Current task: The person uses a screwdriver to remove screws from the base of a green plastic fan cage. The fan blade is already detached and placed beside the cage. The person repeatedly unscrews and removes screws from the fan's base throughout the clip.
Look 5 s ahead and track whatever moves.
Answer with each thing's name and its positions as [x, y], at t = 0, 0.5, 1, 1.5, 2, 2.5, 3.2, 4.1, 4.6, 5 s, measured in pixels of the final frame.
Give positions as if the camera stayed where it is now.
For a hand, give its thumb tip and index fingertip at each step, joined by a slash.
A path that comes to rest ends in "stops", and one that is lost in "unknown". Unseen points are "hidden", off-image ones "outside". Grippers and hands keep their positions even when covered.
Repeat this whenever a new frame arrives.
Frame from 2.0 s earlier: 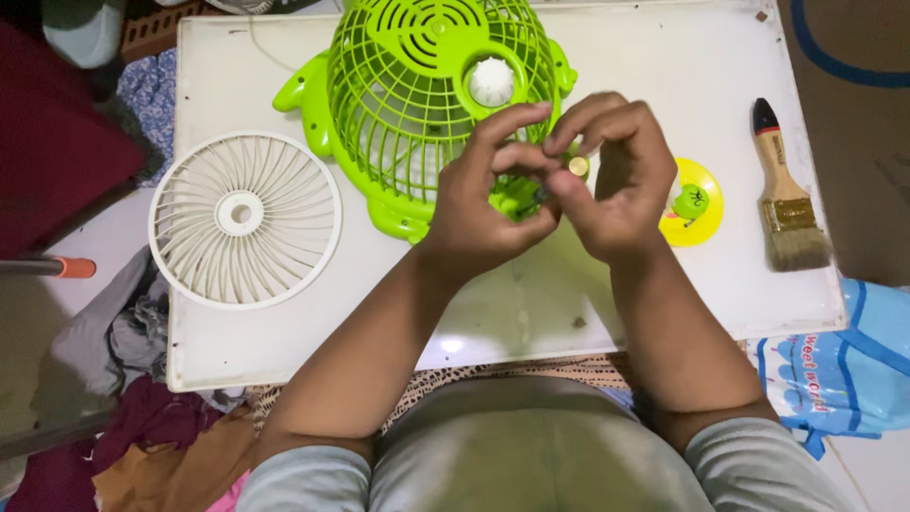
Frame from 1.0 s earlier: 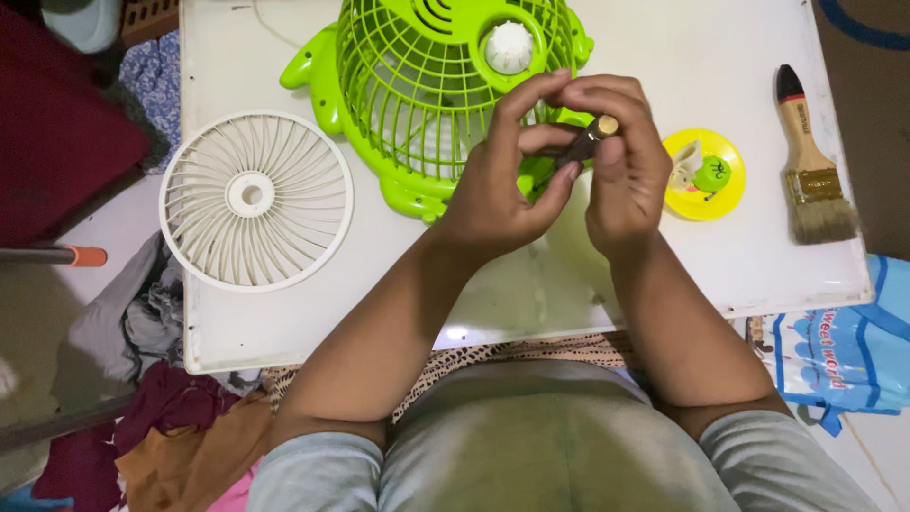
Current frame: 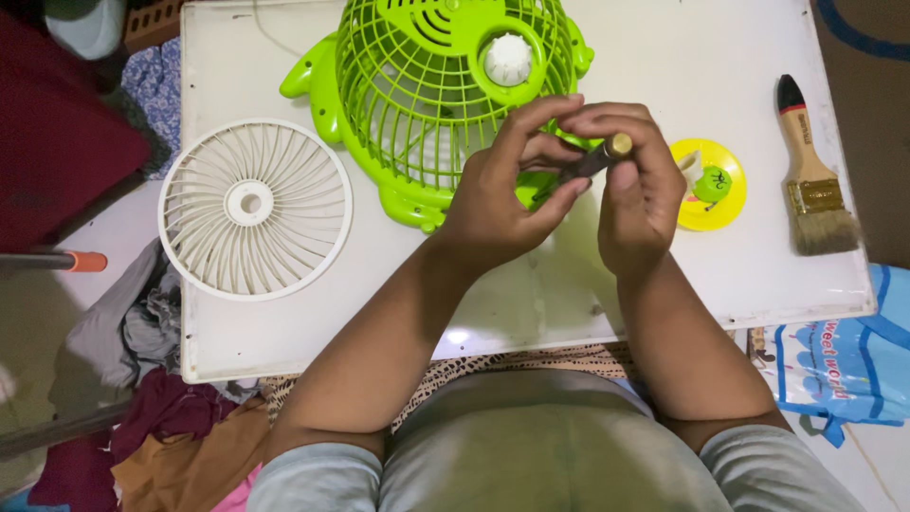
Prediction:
screwdriver with brass cap: [591, 162] [581, 161] [583, 162] [573, 163] [572, 170] [586, 161] [590, 160] [581, 167] [583, 159] [587, 153]
left hand: [581, 187]/[566, 102] [578, 182]/[558, 88] [573, 187]/[567, 88] [582, 179]/[562, 93] [589, 190]/[573, 99] [567, 185]/[581, 96] [586, 184]/[585, 104] [579, 189]/[580, 107] [580, 189]/[579, 94] [582, 177]/[578, 107]
right hand: [619, 164]/[588, 130] [570, 163]/[588, 135] [603, 162]/[593, 128] [575, 165]/[582, 130] [582, 171]/[594, 147] [598, 153]/[586, 130] [573, 157]/[614, 141] [556, 172]/[604, 156] [599, 162]/[606, 138] [587, 148]/[630, 126]

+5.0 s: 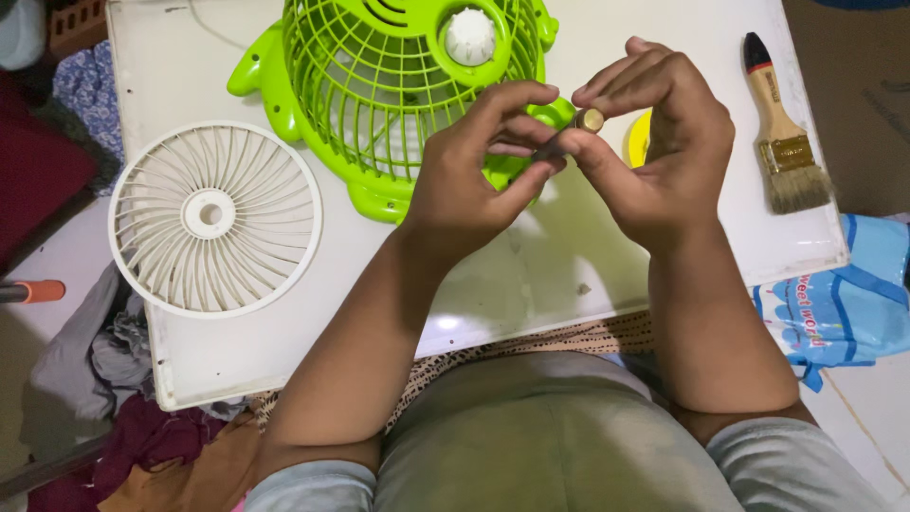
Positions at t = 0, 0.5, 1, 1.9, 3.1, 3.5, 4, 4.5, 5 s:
screwdriver with brass cap: [563, 139] [553, 146] [562, 140] [643, 106] [588, 128] [560, 133] [535, 133] [551, 142] [555, 143]
left hand: [559, 164]/[550, 90] [554, 175]/[547, 81] [547, 168]/[551, 95] [437, 89]/[450, 68] [478, 101]/[472, 59] [498, 121]/[492, 71] [552, 152]/[523, 78] [562, 158]/[533, 79] [558, 162]/[539, 85]
right hand: [563, 134]/[606, 108] [565, 139]/[571, 106] [548, 128]/[592, 114] [720, 70]/[709, 68] [624, 97]/[631, 78] [576, 114]/[580, 90] [524, 139]/[538, 126] [565, 136]/[551, 111] [550, 129]/[590, 134]

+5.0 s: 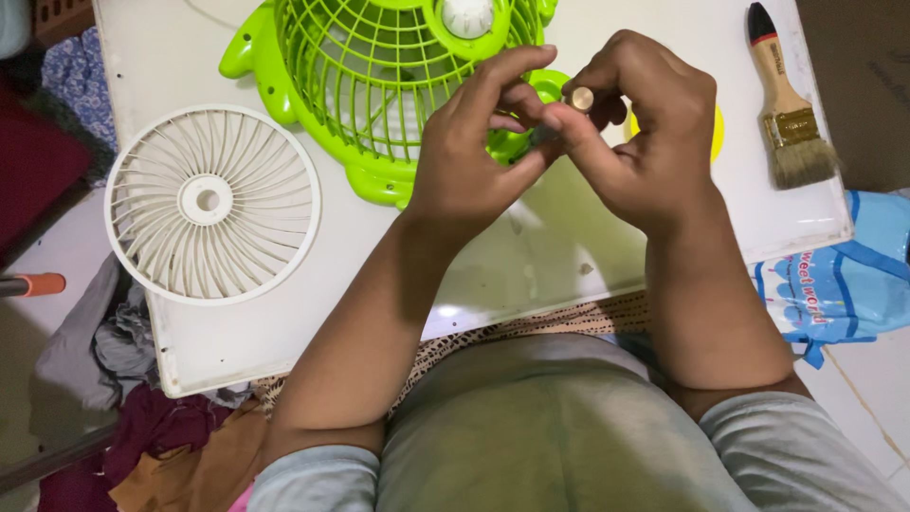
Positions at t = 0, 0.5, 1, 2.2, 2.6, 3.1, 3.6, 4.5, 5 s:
green plastic fan: [398, 63] [398, 63] [398, 63] [398, 63] [398, 63] [398, 63] [424, 59] [435, 53] outside
screwdriver with brass cap: [557, 121] [560, 112] [549, 123] [734, 130] [622, 207] [592, 213] [592, 207] [639, 129] [660, 127]
left hand: [560, 141]/[541, 61] [555, 142]/[546, 69] [559, 152]/[546, 49] [490, 103]/[451, 21] [251, 53]/outside [376, 183]/[350, 160] [432, 212]/[442, 192] [480, 206]/[473, 195] unknown
right hand: [552, 106]/[593, 111] [580, 97]/[593, 67] [546, 100]/[589, 96] [847, 82]/[813, 74] [650, 120]/[632, 131] [596, 152]/[589, 159] [598, 153]/[596, 160] [609, 159]/[619, 96] [611, 125]/[629, 77]

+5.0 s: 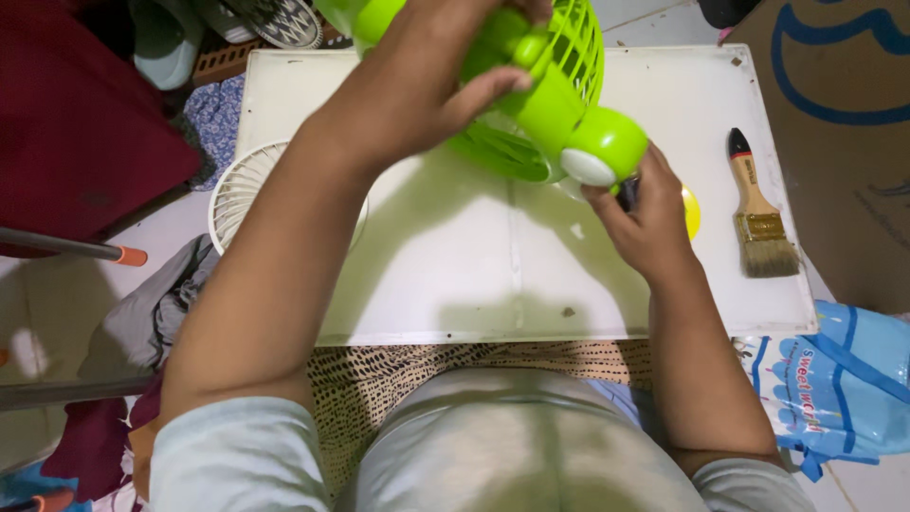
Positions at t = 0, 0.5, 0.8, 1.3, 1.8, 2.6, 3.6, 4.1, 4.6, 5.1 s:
green plastic fan: [505, 78] [520, 121] [536, 152] [533, 113] [520, 117] [509, 175] [497, 118] [493, 113] [502, 117] [502, 117]
screwdriver with brass cap: [628, 188] [743, 106] [740, 79] [693, 143] [632, 226] [601, 292] [680, 134] [667, 112] [807, 196] [799, 245]
right hand: [589, 182]/[605, 146] [723, 42]/[707, 54] outside/[698, 2] [677, 14]/outside [537, 210]/[597, 141] [533, 308]/[538, 290] [624, 172]/[612, 158] [655, 114]/[655, 101] [879, 154]/[832, 167] [907, 237]/[852, 237]

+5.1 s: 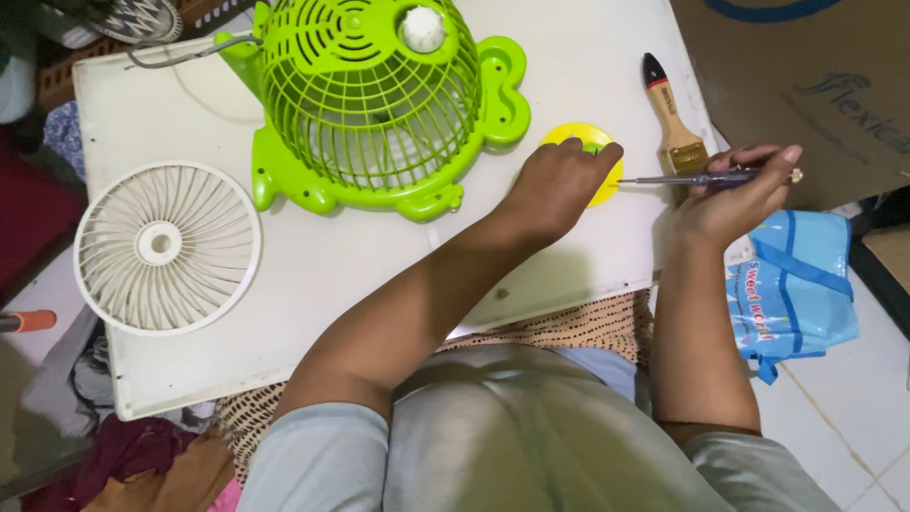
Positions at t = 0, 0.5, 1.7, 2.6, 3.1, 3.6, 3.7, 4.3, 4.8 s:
screwdriver with brass cap: [708, 179] [732, 175] [478, 176] [440, 169] [433, 178] [443, 185] [438, 179] [458, 175] [440, 153]
left hand: [591, 181]/[609, 159] [570, 187]/[595, 161] [432, 215]/[423, 186] [431, 216]/[423, 186] [431, 216]/[426, 186] [431, 216]/[419, 177] [431, 213]/[414, 168] [433, 211]/[422, 191] [431, 207]/[425, 179]
right hand: [805, 156]/[756, 162] [824, 172]/[771, 167] [458, 171]/[477, 134] [430, 187]/[430, 167] [431, 203]/[420, 183] [426, 201]/[431, 189] [427, 201]/[420, 186] [433, 192]/[445, 178] [439, 188]/[435, 177]

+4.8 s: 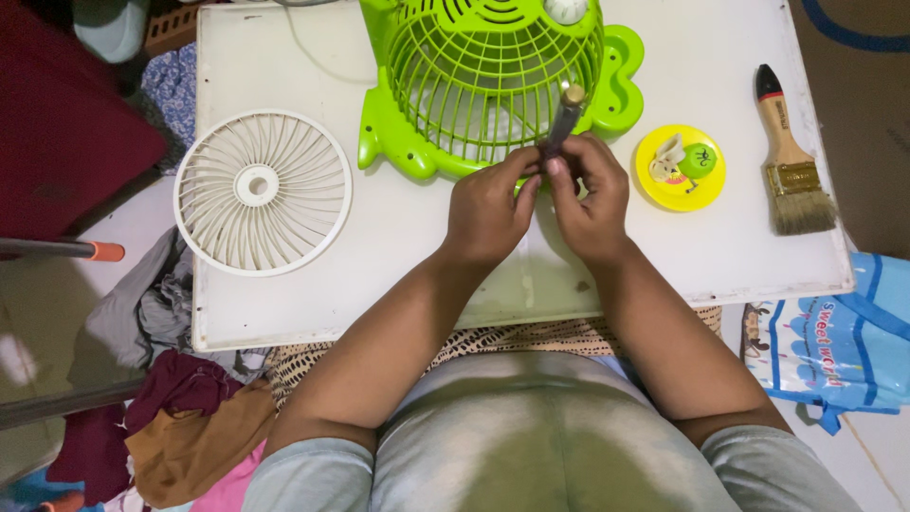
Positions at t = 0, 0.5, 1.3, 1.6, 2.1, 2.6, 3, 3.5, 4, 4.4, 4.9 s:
screwdriver with brass cap: [562, 125] [574, 152] [573, 142] [568, 136] [569, 121] [564, 111] [570, 125] [584, 109] [597, 112] [586, 101] [599, 116]
left hand: [540, 180]/[541, 150] [543, 181]/[539, 147] [546, 183]/[528, 152] [552, 178]/[536, 141] [599, 127]/[564, 64] [577, 112]/[574, 58] [593, 124]/[537, 45] [600, 108]/[583, 70] [616, 112]/[581, 78] [601, 95]/[585, 83] [601, 94]/[577, 56]
right hand: [553, 160]/[552, 149] [543, 167]/[557, 157] [570, 156]/[574, 111] [583, 130]/[576, 100] [631, 88]/[634, 63] [623, 92]/[645, 52] [620, 101]/[648, 59] [616, 104]/[641, 64] stops

